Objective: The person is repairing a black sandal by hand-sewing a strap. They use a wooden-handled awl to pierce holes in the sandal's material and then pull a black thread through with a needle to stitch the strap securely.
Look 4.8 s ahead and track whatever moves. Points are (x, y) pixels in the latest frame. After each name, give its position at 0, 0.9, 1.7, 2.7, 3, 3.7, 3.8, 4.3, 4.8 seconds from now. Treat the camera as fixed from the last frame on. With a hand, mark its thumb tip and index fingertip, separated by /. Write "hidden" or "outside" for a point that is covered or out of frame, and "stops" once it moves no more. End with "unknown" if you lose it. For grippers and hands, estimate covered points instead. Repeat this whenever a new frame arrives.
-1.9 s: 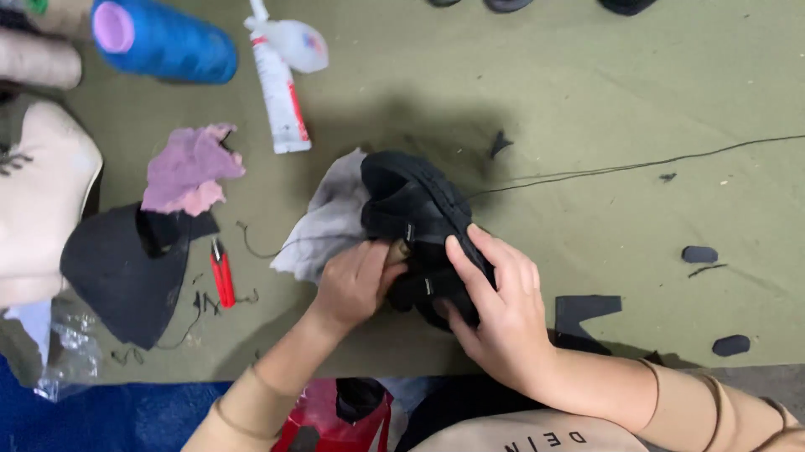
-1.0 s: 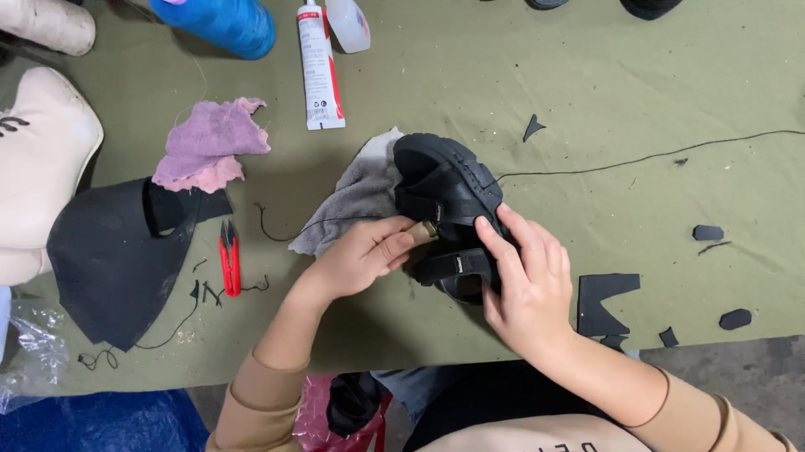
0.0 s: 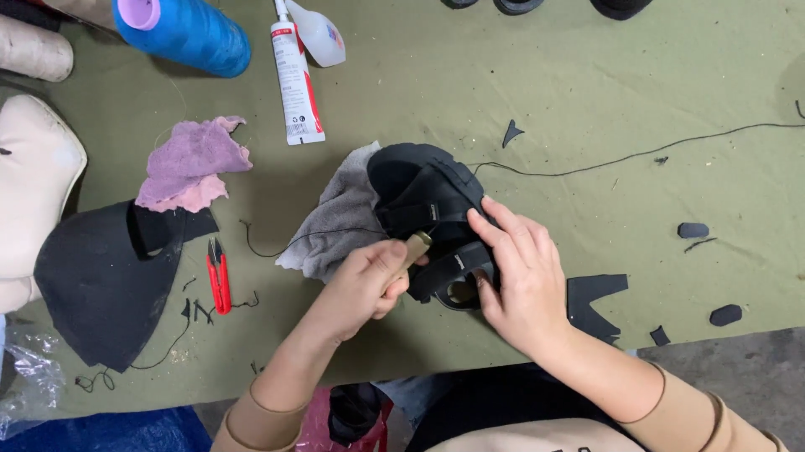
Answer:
black sandal: (434, 222) (448, 214) (458, 205) (461, 200) (463, 201) (465, 199) stops
wooden-handled awl: (413, 249) (425, 231) (439, 215) (446, 199) (447, 198) (458, 188) stops
left hand: (402, 242)/(423, 259) (433, 243)/(422, 227) (444, 228)/(432, 206) (450, 209)/(435, 209) (451, 202)/(436, 213) (462, 198)/(443, 204) (465, 200)/(450, 196) (451, 197)/(451, 189) (455, 194)/(449, 186)
right hand: (484, 275)/(470, 215) (488, 250)/(487, 196) (496, 244)/(492, 190) (500, 248)/(492, 190) (500, 246)/(493, 189) (500, 245)/(495, 187) (500, 243)/(495, 186) stops

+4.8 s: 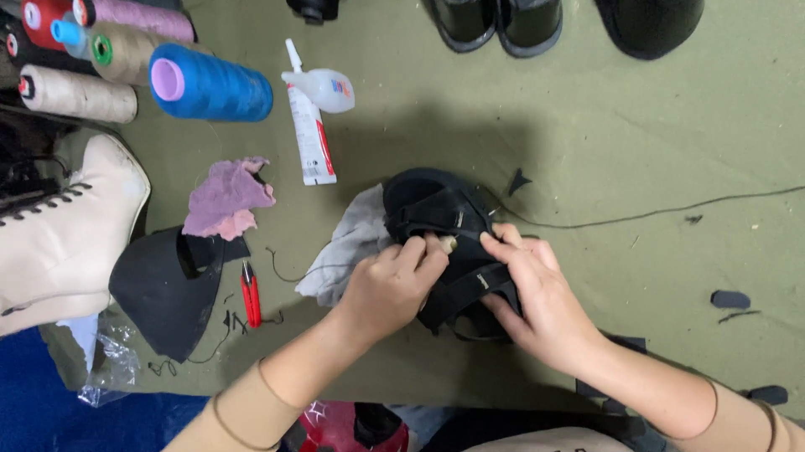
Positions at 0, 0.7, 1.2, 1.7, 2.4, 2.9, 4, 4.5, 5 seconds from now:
black sandal: (455, 251) (447, 287) (418, 272) (426, 281) (422, 292) (421, 290) (427, 277) stops
wooden-handled awl: (444, 245) (398, 287) (369, 275) (377, 284) (373, 289) (375, 287) (379, 275) stops
long black thread: (642, 215) (642, 215) (651, 108) (548, 239) (450, 251) (439, 275) (438, 266) (450, 244) (453, 246)
left hand: (438, 255)/(434, 245) (407, 291)/(395, 273) (384, 276)/(368, 270) (390, 285)/(369, 273) (384, 299)/(367, 281) (386, 294)/(368, 279) (389, 284)/(373, 266) stops
right hand: (489, 298)/(484, 240) (501, 282)/(502, 200) (786, 117)/(791, 115) (698, 97)/(619, 85) (447, 240)/(446, 216) (447, 278)/(447, 268) (448, 271)/(446, 265) (464, 245)/(465, 239) (469, 245)/(467, 239)

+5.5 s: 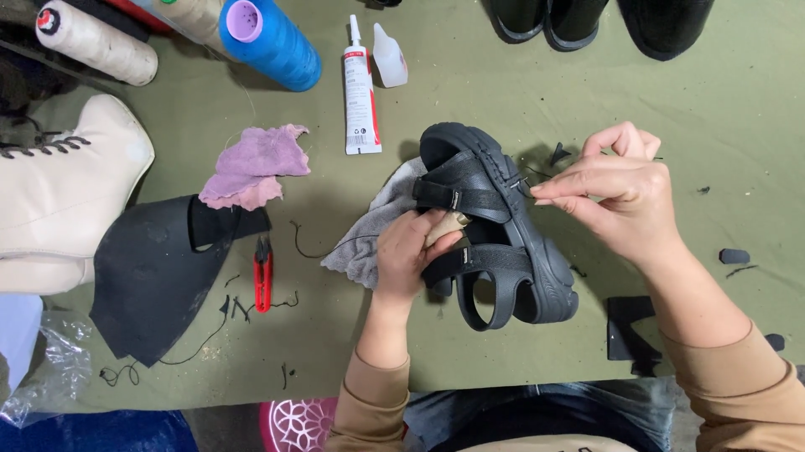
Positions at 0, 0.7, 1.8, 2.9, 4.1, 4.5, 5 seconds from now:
black sandal: (497, 226) (493, 202) (507, 183) (501, 178) (496, 177) (499, 182) (500, 189)
wooden-handled awl: (447, 227) (451, 208) (484, 194) (484, 201) (484, 202) (485, 208) (481, 214)
long black thread: (532, 188) (533, 163) (552, 125) (536, 123) (528, 119) (530, 123) (528, 131)
left hand: (455, 235)/(440, 214) (464, 214)/(448, 195) (495, 211)/(473, 192) (497, 218)/(469, 228) (496, 223)/(468, 229) (478, 219)/(490, 238) (490, 230)/(474, 237)
right hand: (547, 198)/(542, 190) (559, 178)/(539, 182) (527, 169)/(538, 140) (530, 161)/(535, 136) (529, 156)/(533, 137) (528, 161)/(530, 139) (524, 167)/(530, 140)

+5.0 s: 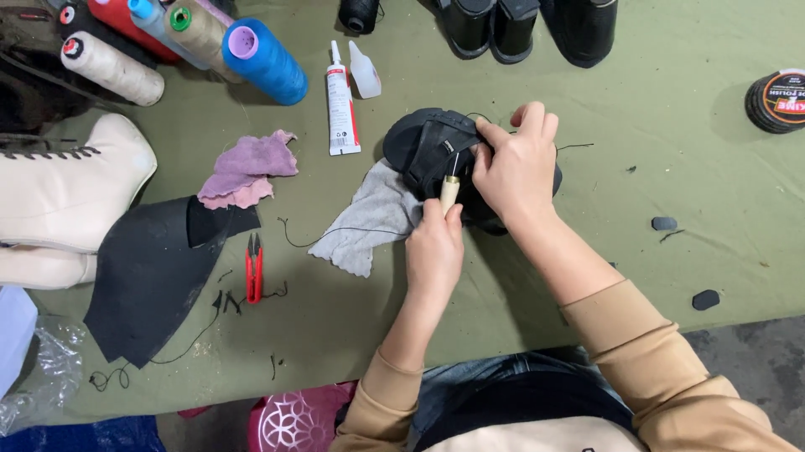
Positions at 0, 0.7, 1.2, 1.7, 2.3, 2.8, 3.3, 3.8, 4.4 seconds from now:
black sandal: (462, 167) (461, 165) (467, 148) (464, 156) (484, 154) (496, 159) (492, 156) (488, 160) (500, 157)
wooden-handled awl: (449, 192) (448, 194) (451, 214) (447, 222) (449, 195) (457, 190) (454, 190) (391, 186) (404, 192)
long black thread: (479, 116) (501, 124) (497, 105) (502, 111) (522, 114) (527, 124) (546, 123) stops
left hand: (456, 205)/(445, 214) (454, 209)/(448, 217) (452, 229)/(453, 238) (450, 242)/(444, 258) (449, 210)/(449, 226) (452, 204)/(445, 228) (451, 202)/(438, 229) (395, 195)/(382, 184) (481, 120)/(476, 134)
right hand: (480, 147)/(482, 124) (478, 150)/(475, 119) (487, 139)/(493, 108) (490, 128)/(514, 100) (500, 144)/(531, 107) (528, 139)/(532, 125) (508, 176)/(500, 152) (512, 179)/(500, 165) (515, 179)/(501, 165)

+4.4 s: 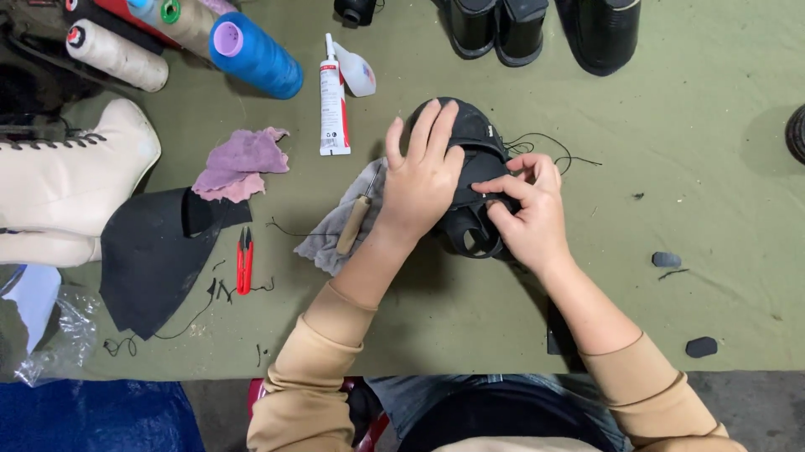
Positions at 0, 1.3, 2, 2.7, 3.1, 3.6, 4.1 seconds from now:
black sandal: (475, 178) (467, 181) (465, 183) (464, 183) (462, 185) stops
left hand: (454, 140)/(450, 154) (458, 156)/(451, 154) (449, 177)/(440, 183) (464, 158)/(470, 161) (452, 172)/(457, 165) (442, 170)/(465, 179) (446, 173)/(450, 184)
right hand: (493, 201)/(478, 186) (490, 201)/(478, 183) (486, 201)/(488, 158) (484, 204)/(487, 158) (482, 203)/(484, 158) (481, 206)/(469, 181) (479, 209)/(466, 182)

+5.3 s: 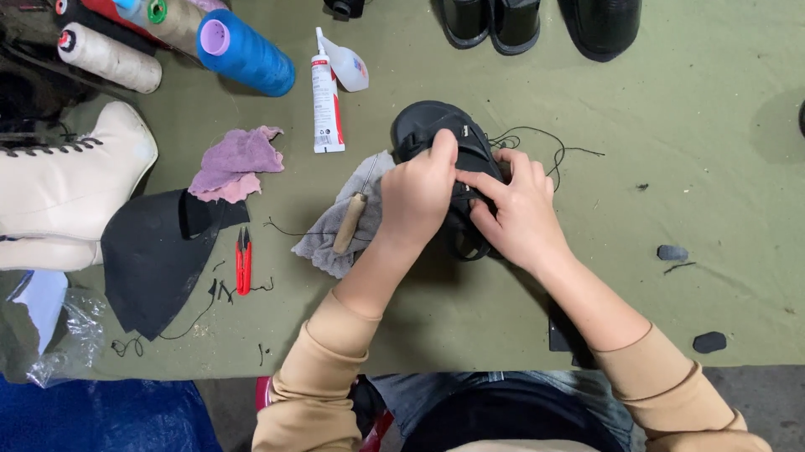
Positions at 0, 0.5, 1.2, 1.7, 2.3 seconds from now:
long black thread: (538, 131) (537, 130) (526, 135) (518, 144) (520, 150)
left hand: (457, 162)/(444, 165) (451, 154)/(450, 158) (168, 383)/(167, 374) (389, 129)/(392, 106) (415, 104)/(424, 96)
right hand: (475, 206)/(459, 179) (478, 206)/(462, 180) (483, 193)/(467, 173) (522, 157)/(525, 142) (525, 148)/(534, 150)

